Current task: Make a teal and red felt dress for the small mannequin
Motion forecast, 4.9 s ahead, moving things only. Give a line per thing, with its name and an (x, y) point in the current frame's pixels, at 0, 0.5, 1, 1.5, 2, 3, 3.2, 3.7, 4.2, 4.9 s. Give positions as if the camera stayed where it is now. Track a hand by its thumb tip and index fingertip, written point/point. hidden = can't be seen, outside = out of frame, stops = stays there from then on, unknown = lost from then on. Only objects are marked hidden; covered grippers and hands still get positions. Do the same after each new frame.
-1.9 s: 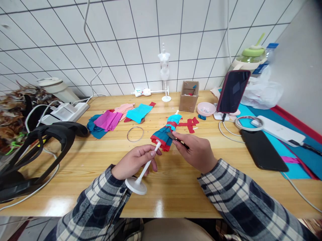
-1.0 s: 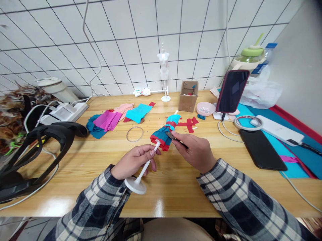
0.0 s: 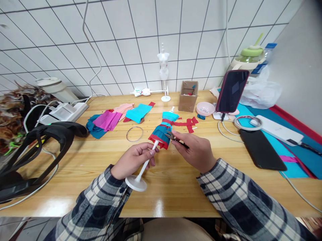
black thread snips: (177, 139) (177, 139) (177, 139) (177, 139) (173, 143) stops
right hand: (175, 143)/(172, 134) (175, 142)/(172, 134) (175, 142)/(172, 134) (176, 142)/(172, 135) (173, 147)/(168, 139) (170, 147)/(167, 139) (170, 147)/(167, 140) (170, 148)/(167, 142) stops

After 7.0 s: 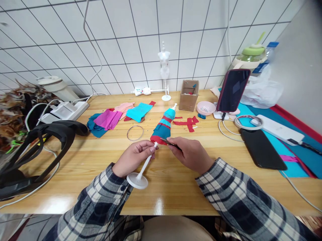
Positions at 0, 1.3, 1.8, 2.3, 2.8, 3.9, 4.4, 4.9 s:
small mannequin in teal and red dress: (159, 136) (156, 131) (154, 131) (149, 129) (156, 133) (154, 133) (156, 135) (151, 132)
black thread snips: (172, 144) (175, 142) (176, 140) (175, 141) (177, 141) stops
left hand: (156, 149)/(157, 149) (157, 147)/(158, 143) (153, 145)/(155, 144) (149, 141)/(153, 143) (153, 146)/(158, 147) (151, 146)/(157, 149) (152, 146)/(152, 152) (150, 143)/(152, 148)
right hand: (170, 147)/(167, 143) (173, 146)/(169, 137) (173, 145)/(170, 135) (172, 145)/(170, 136) (172, 146)/(171, 134) (175, 142)/(175, 131) (174, 142)/(173, 132) (173, 144)/(172, 134)

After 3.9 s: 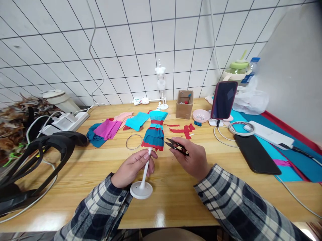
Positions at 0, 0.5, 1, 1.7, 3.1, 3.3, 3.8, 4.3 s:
black thread snips: (177, 147) (176, 147) (176, 148) (172, 151) stops
left hand: (150, 155)/(156, 158) (151, 155)/(151, 161) (149, 152)/(151, 157) (154, 156)/(152, 167) (153, 156)/(151, 165) (153, 156)/(152, 165) (151, 155)/(152, 159) (152, 157)/(154, 160)
right hand: (172, 150)/(172, 140) (172, 151)/(170, 141) (171, 153)/(170, 142) (169, 155)/(166, 145) (169, 155)/(166, 148) (169, 155)/(165, 149) (169, 156)/(167, 146) (169, 155)/(167, 145)

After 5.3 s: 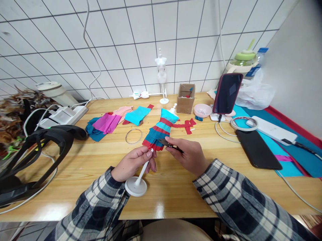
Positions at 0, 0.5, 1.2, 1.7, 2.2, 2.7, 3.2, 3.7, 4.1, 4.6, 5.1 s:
small mannequin in teal and red dress: (155, 141) (155, 141) (154, 137) (151, 136) (155, 140) (156, 140) (130, 124) (153, 102) stops
black thread snips: (171, 145) (170, 145) (175, 148) (174, 144) (174, 144) (172, 144) (182, 131) (183, 128) (174, 132) (172, 135) (171, 137)
left hand: (154, 153)/(155, 158) (154, 153)/(154, 159) (151, 148)/(155, 152) (148, 147)/(154, 152) (152, 150)/(156, 157) (153, 151)/(157, 157) (140, 132)/(143, 132) (156, 109)/(158, 111) (157, 108)/(158, 110) (160, 112)/(160, 110) (162, 113)/(161, 112)
right hand: (169, 150)/(165, 140) (169, 150)/(164, 140) (170, 152)/(167, 140) (170, 149)/(168, 137) (169, 149)/(168, 138) (169, 149)/(168, 139) (177, 134)/(178, 127) (179, 129)/(180, 125) (171, 134)/(170, 130) (169, 136)/(169, 132) (167, 139)/(166, 135)

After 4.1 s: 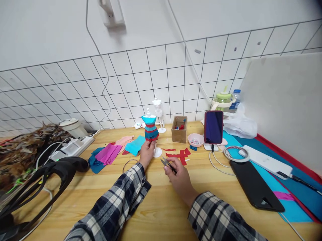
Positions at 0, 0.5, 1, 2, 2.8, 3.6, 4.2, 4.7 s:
black thread snips: (169, 165) (167, 168) (166, 170) (181, 159) (181, 160) (179, 161) (171, 172) (176, 169)
light turquoise felt sheet: (135, 145) (135, 145) (135, 145) (135, 145) (135, 145) (138, 148) (139, 178) (153, 178)
left hand: (155, 140)/(156, 140) (157, 143)/(158, 141) (159, 145)/(159, 143) (133, 171)/(135, 170) (126, 167)/(128, 161) (134, 155)/(136, 155) (132, 162)/(134, 161) (143, 166)/(146, 165)
right hand: (166, 168)/(166, 162) (164, 170)/(164, 165) (162, 172)/(162, 167) (176, 161)/(179, 156) (176, 161)/(179, 157) (174, 162)/(177, 158) (165, 176)/(164, 172) (168, 173)/(170, 173)

